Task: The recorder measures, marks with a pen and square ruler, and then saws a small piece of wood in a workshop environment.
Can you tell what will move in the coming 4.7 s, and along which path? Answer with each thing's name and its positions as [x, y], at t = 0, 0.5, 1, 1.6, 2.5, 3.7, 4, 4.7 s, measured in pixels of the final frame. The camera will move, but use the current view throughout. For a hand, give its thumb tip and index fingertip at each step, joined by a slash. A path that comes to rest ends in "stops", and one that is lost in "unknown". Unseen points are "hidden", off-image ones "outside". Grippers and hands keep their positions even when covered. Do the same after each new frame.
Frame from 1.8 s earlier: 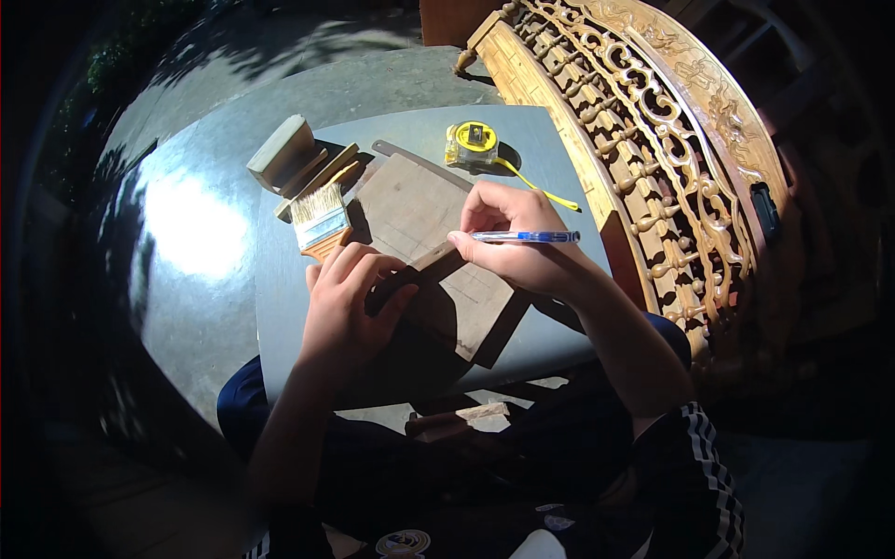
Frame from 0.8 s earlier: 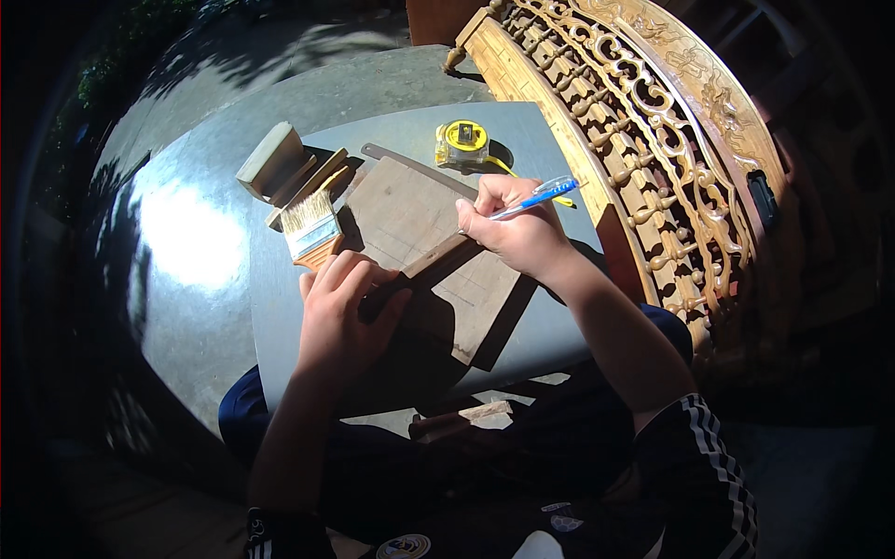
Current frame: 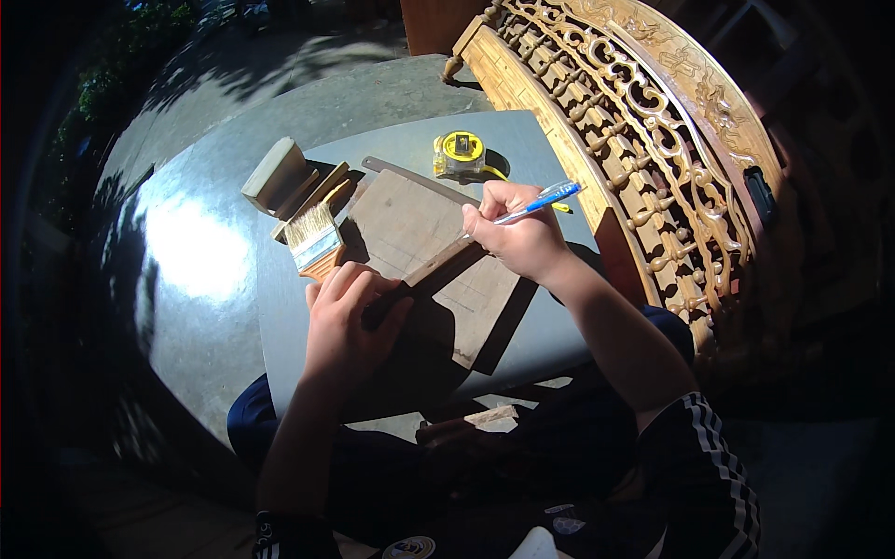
right hand: [460, 218]/[493, 229] [462, 217]/[494, 229] [464, 218]/[495, 230] [462, 216]/[494, 230] [461, 216]/[491, 229] [466, 214]/[498, 224] [466, 210]/[503, 224] [471, 205]/[501, 218]

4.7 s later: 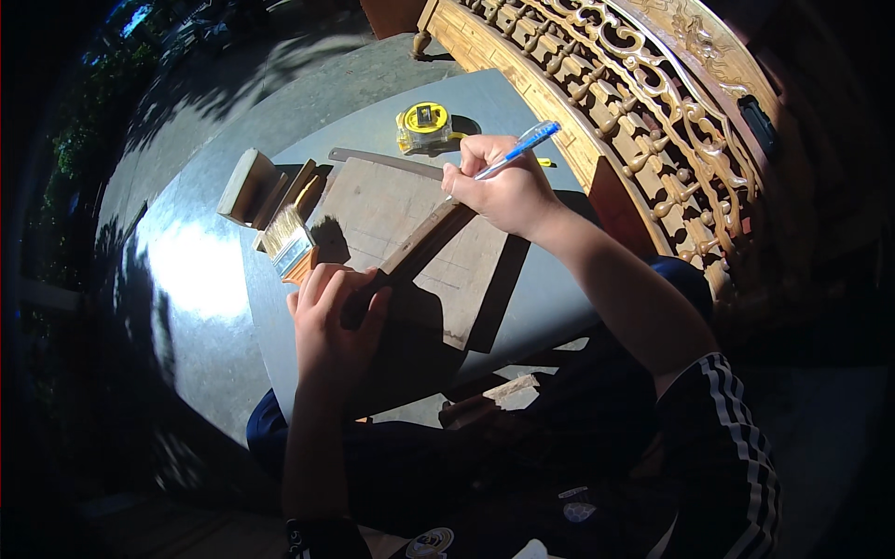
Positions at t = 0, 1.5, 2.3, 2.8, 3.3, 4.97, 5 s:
blue ballpoint pen: [503, 162] [501, 164] [515, 162] [518, 161] [511, 215] [531, 156] [531, 156]
long dark wood strip: [413, 249] [414, 250] [432, 270] [432, 270] [432, 270] hidden hidden
orange-handled paintbrush: [299, 266] [299, 266] [299, 266] [299, 266] [299, 266] [399, 239] [416, 241]
left hand: [381, 298]/[370, 278] [384, 298]/[371, 281] [445, 553]/[448, 536] [354, 516]/[347, 492] [348, 293]/[328, 327] [411, 312]/[396, 307] [423, 315]/[412, 310]
right hand: [443, 176]/[477, 185] [443, 180]/[478, 186] [455, 161]/[491, 180] [460, 157]/[493, 174] [468, 184]/[472, 174] [444, 273]/[420, 252] [438, 291]/[410, 275]

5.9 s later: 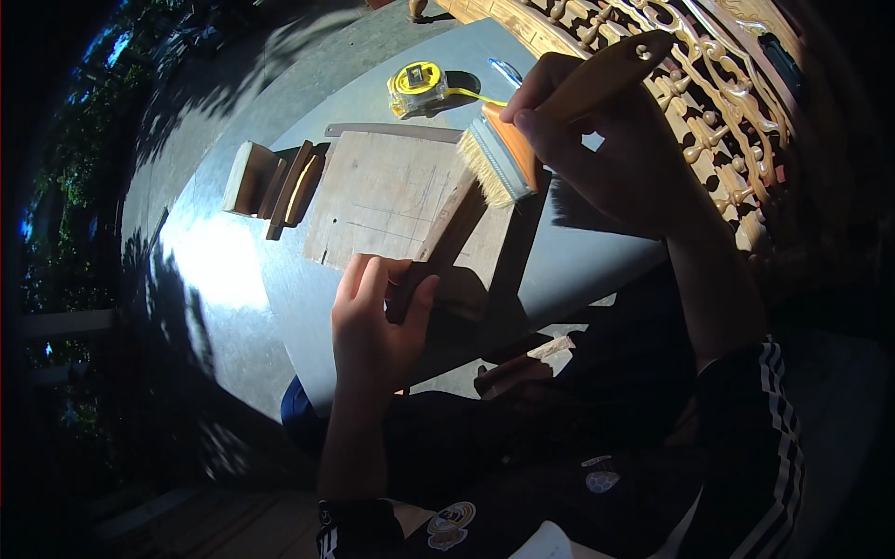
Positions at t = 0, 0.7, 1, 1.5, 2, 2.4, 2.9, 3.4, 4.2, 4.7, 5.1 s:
long dark wood strip: [439, 242] [372, 251] [367, 256] [354, 275] [357, 269] [352, 273] [350, 273] [344, 283] [355, 287] [376, 281] [370, 272]
orange-handled paintbrush: [543, 129] [526, 64] [518, 47] [515, 64] [495, 70] stops
hacksaw blade with reddish handle: [443, 134] [443, 134] [443, 134] [443, 134] [443, 134] [457, 127] [443, 118] [423, 197] [418, 187] [466, 198] [443, 189]
left hand: [432, 283]/[405, 273] [381, 271]/[360, 252] [386, 248]/[365, 226] [428, 221]/[412, 195] [415, 232]/[400, 203] [400, 228]/[385, 200] [392, 223]/[368, 202] [384, 222]/[358, 212] [389, 214]/[367, 211] [421, 217]/[400, 212] [430, 219]/[408, 213]
right hand: [519, 124]/[519, 123] [567, 40]/[544, 44] [567, 40]/[542, 37] [533, 87]/[539, 78] [510, 144]/[512, 120] [511, 139]/[511, 122] [507, 150]/[503, 137] [486, 232]/[490, 206] [469, 241]/[439, 224] [526, 271]/[499, 255] [492, 267]/[471, 247]

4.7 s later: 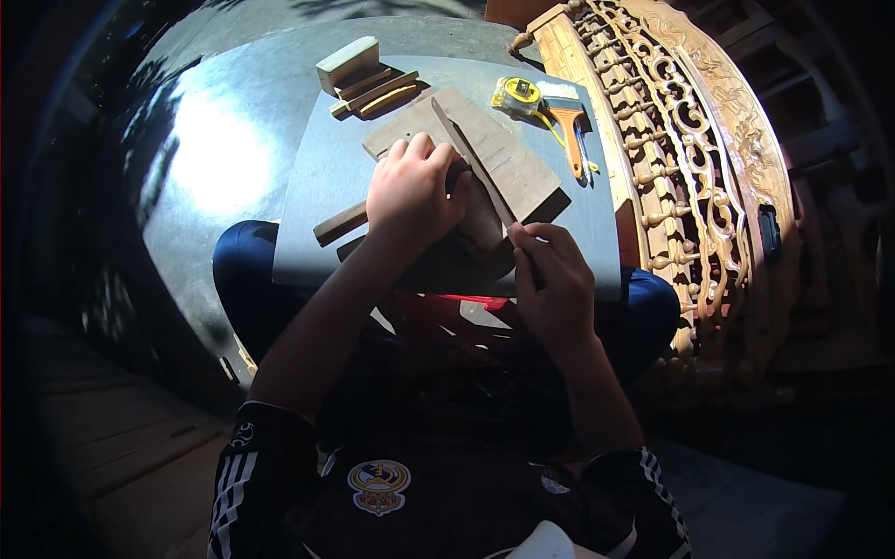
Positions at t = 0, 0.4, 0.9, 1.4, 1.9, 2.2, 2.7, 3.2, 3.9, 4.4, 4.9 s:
hacksaw blade with reddish handle: [491, 189] [483, 174] [493, 197] [483, 168] [497, 208] [494, 203] [490, 173] [512, 233] [508, 216] [492, 184] [524, 255]
right hand: [522, 252]/[514, 227] [497, 238]/[495, 212] [519, 282]/[512, 254] [501, 232]/[501, 206] [524, 277]/[520, 256] [522, 272]/[517, 248] [512, 248]/[506, 218] [542, 312]/[540, 285] [523, 296]/[522, 261] [498, 259]/[502, 220] [542, 348]/[546, 311]

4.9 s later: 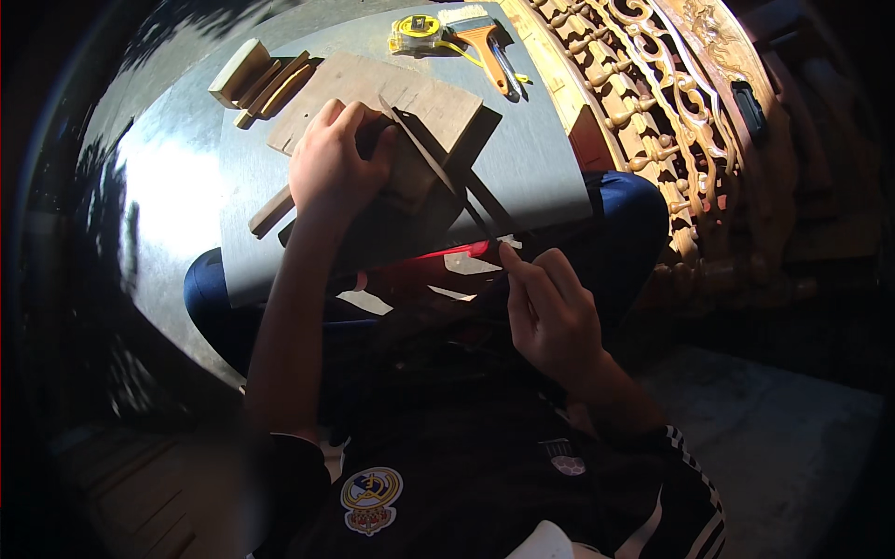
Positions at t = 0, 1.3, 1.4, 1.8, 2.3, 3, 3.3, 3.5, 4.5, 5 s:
hacksaw blade with reddish handle: [460, 196] [401, 124] [414, 140] [425, 139] [453, 180] [414, 132] [407, 132] [460, 180] [423, 148] [453, 197]
right hand: [518, 290]/[505, 249] [442, 201]/[432, 160] [460, 225]/[450, 187] [479, 212]/[467, 181] [510, 258]/[495, 235] [463, 202]/[448, 170] [457, 210]/[446, 169] [507, 258]/[496, 222] [451, 231]/[457, 181] [479, 293]/[491, 245]

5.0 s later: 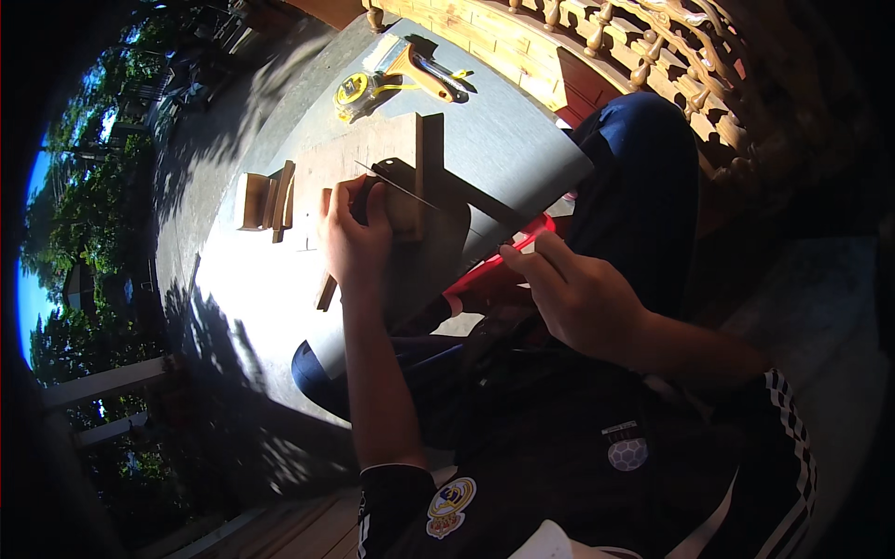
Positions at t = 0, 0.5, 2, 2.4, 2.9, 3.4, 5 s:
hacksaw blade with reddish handle: [454, 219] [433, 205] [390, 173] [451, 208] [458, 208] [430, 194] [436, 199]
right hand: [522, 292]/[507, 246] [498, 275]/[485, 236] [452, 225]/[428, 189] [529, 275]/[504, 238] [541, 275]/[513, 248] [501, 253]/[476, 229] [510, 252]/[486, 238]

